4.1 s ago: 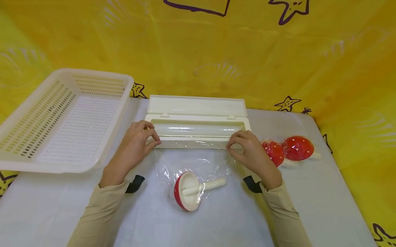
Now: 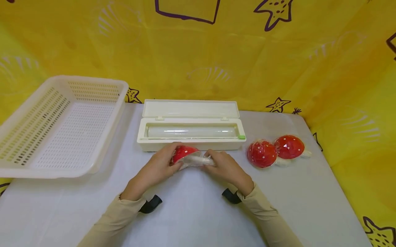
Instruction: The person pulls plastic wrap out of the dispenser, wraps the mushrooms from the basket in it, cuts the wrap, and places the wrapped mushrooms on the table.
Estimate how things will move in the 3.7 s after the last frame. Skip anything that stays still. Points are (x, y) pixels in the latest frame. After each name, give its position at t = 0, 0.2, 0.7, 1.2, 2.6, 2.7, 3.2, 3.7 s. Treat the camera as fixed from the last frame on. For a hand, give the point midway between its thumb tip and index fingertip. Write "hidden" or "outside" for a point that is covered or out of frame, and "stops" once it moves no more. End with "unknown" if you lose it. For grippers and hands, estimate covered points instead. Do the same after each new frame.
red and white toy mushroom: (188, 156) (189, 155) (189, 168) (188, 169) (186, 175) (186, 176) (185, 176) (184, 180)
clear plastic wrap sheet: (191, 158) (192, 156) (189, 167) (188, 169) (186, 175) (186, 175) (185, 175) (184, 180)
left hand: (181, 156) (183, 157) (177, 160) (172, 163) (180, 158) (180, 157) (178, 158) (180, 166)
right hand: (202, 164) (199, 165) (202, 166) (201, 168) (200, 179) (198, 180) stops

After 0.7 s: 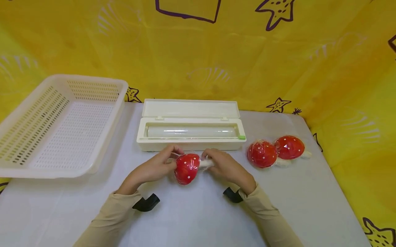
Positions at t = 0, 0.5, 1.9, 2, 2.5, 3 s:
red and white toy mushroom: (189, 168) (187, 169) (186, 176) (186, 176) (185, 176) (184, 181)
clear plastic wrap sheet: (189, 167) (187, 169) (186, 175) (186, 175) (185, 175) (184, 180)
right hand: (202, 166) (201, 168) (200, 180) (198, 180) stops

